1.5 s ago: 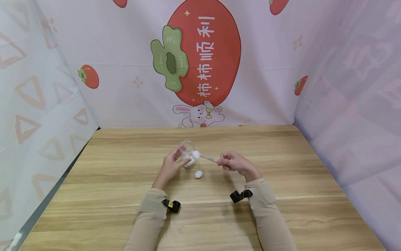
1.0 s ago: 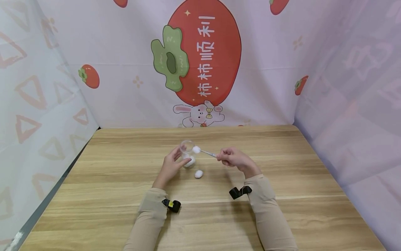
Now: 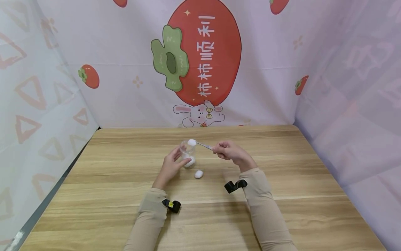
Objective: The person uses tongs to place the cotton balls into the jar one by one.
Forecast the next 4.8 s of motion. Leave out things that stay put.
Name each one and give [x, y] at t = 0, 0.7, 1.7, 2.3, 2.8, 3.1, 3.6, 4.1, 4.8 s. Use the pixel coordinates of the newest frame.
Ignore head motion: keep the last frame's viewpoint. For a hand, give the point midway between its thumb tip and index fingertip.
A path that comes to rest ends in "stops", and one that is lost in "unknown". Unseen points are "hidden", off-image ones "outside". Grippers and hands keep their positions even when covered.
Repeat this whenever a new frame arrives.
metal tweezers: [208, 147] [205, 147] [205, 150] [209, 154] [211, 156] [213, 159] [213, 165] [214, 170] [215, 173]
right hand: [214, 152] [210, 153] [210, 155] [214, 159] [216, 161] [217, 164] [219, 171] [221, 174] [222, 177]

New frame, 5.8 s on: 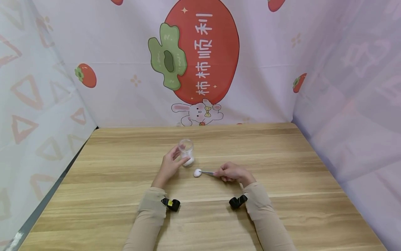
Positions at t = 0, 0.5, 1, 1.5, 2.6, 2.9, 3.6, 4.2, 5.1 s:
metal tweezers: [212, 174] [212, 175] [212, 175] [212, 175] [214, 166] [213, 164] [214, 158] [212, 153] [207, 148]
white cotton ball: [197, 173] [197, 172] [198, 173] [198, 172] [200, 164] [199, 161] [200, 153] [197, 148] [192, 144]
right hand: [218, 177] [218, 178] [218, 178] [218, 178] [221, 171] [220, 169] [220, 164] [218, 158] [213, 154]

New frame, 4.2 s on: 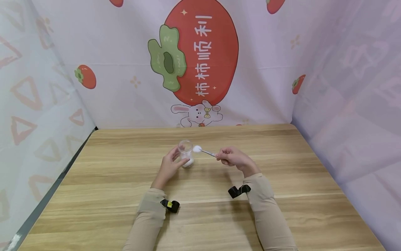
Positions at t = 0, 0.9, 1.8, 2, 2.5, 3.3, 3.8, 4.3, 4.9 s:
metal tweezers: [212, 154] [207, 149] [202, 148] [202, 148] [201, 147] [202, 149] [205, 150] [214, 152] [216, 155]
white cotton ball: [197, 149] [191, 145] [186, 144] [186, 144] hidden hidden hidden hidden hidden
right hand: [218, 159] [212, 155] [207, 153] [207, 153] [207, 152] [206, 154] [210, 155] [216, 154] [219, 158]

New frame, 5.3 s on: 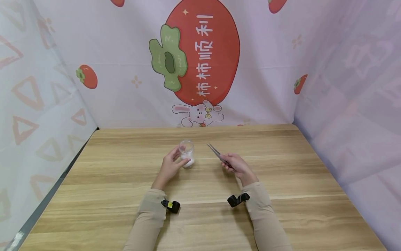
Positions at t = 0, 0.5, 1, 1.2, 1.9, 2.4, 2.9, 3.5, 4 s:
metal tweezers: [219, 155] [221, 159] [220, 156] [220, 157] [224, 160] [227, 165] [225, 167] stops
right hand: [221, 159] [221, 160] [223, 160] [224, 161] [225, 165] [226, 164] [225, 167] stops

